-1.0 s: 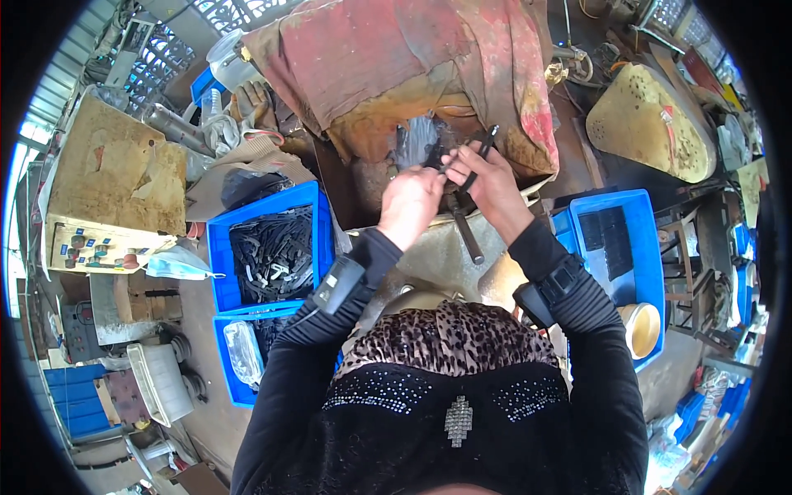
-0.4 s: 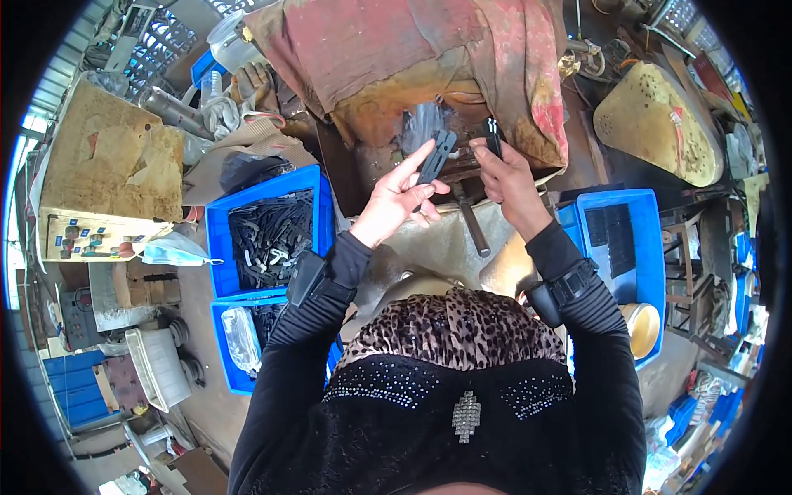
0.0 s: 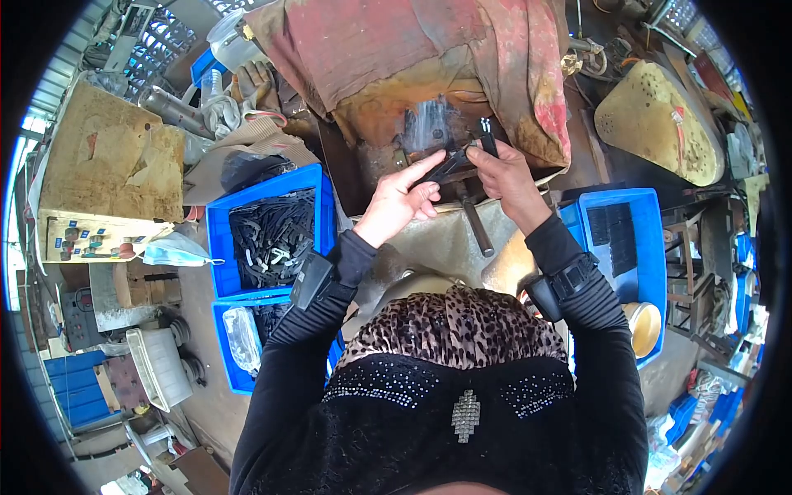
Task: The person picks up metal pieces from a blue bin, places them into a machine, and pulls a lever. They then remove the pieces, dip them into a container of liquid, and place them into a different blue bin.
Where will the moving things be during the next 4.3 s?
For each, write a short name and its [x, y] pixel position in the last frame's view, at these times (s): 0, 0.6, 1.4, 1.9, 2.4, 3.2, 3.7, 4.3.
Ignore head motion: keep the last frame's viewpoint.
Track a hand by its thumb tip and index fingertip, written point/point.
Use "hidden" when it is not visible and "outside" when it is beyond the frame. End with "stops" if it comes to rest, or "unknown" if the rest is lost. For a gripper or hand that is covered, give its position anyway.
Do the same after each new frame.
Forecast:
dark flat metal blade: [445, 167] [426, 141] [415, 145] [379, 152] [386, 148] [377, 155] stops
small bunch of dark metal blades: [488, 140] [494, 249] [482, 259] [457, 80] [424, 28] [481, 145] [475, 147] [464, 157]
metal lever with hinged clamp plate: [468, 204] [469, 207] [468, 205] [446, 114] [431, 84] stops
left hand: [434, 188]/[439, 160] [410, 160]/[422, 152] [404, 166]/[414, 155] [376, 191]/[385, 155] [381, 195]/[388, 158] [376, 192]/[382, 163] stops
right hand: [471, 150]/[472, 151] [483, 266]/[475, 238] [485, 266]/[477, 245] [442, 85]/[446, 69] [413, 37]/[418, 34] [481, 159]/[481, 162] [476, 160]/[479, 165] [464, 165]/[472, 167]

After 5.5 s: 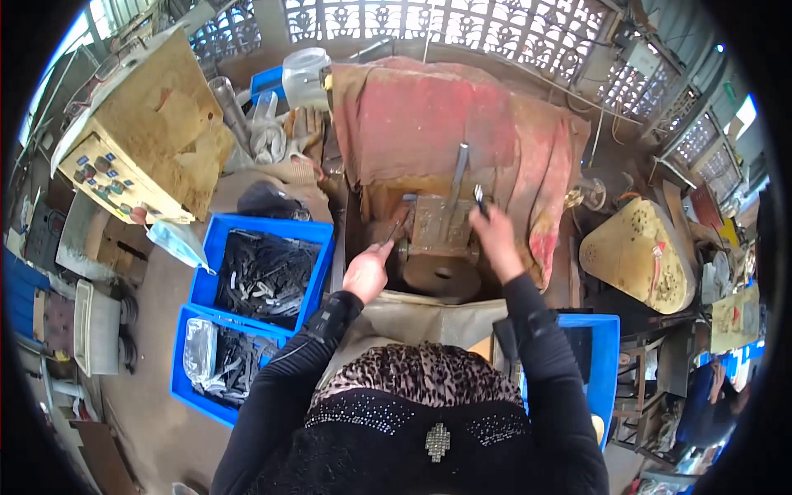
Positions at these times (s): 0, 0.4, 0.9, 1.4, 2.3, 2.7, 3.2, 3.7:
dark flat metal blade: [395, 231] [393, 239] [396, 245] [395, 249] [393, 246] [392, 244] [392, 240] [396, 229]
small bunch of dark metal blades: [481, 203] [463, 133] [461, 135] [460, 136] [458, 135] [456, 132] [458, 129] [474, 159]
metal lever with hinged clamp plate: [454, 193] [454, 192] [455, 189] [456, 191] [455, 191] [454, 192] [454, 194] [458, 210]
right hand: [472, 217]/[477, 220] [458, 141]/[467, 139] [459, 144]/[469, 149] [457, 146]/[469, 151] [457, 145]/[467, 148] [457, 144]/[465, 148] [457, 141]/[465, 143] [467, 168]/[474, 168]

